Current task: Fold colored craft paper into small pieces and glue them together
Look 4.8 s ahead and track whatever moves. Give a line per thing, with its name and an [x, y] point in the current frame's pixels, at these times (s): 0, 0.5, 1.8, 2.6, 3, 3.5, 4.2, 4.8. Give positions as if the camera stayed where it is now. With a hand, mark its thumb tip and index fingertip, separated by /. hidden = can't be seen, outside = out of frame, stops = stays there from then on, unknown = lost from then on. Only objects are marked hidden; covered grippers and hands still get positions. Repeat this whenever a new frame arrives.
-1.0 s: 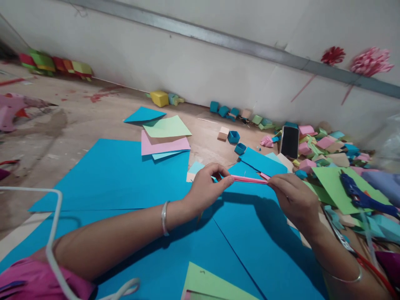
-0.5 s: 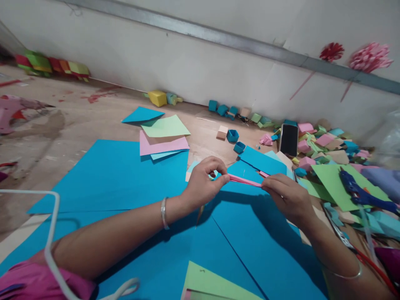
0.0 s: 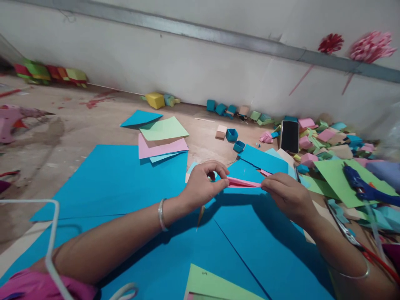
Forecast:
folded pink paper strip: [244, 183] [244, 184] [242, 194] [239, 202] [237, 201] [237, 202] [237, 199] [235, 198]
left hand: [229, 182]/[226, 183] [229, 180]/[232, 178] [225, 186]/[232, 187] [226, 195]/[231, 194] [226, 193]/[231, 197] [234, 196]/[233, 203] [235, 199]/[229, 202] [240, 234]/[219, 206]
right hand: [268, 186]/[261, 190] [267, 187]/[261, 191] [261, 193]/[263, 199] [253, 197]/[256, 204] [252, 197]/[258, 203] [246, 197]/[241, 194] [248, 202]/[245, 201] [249, 203]/[245, 200]

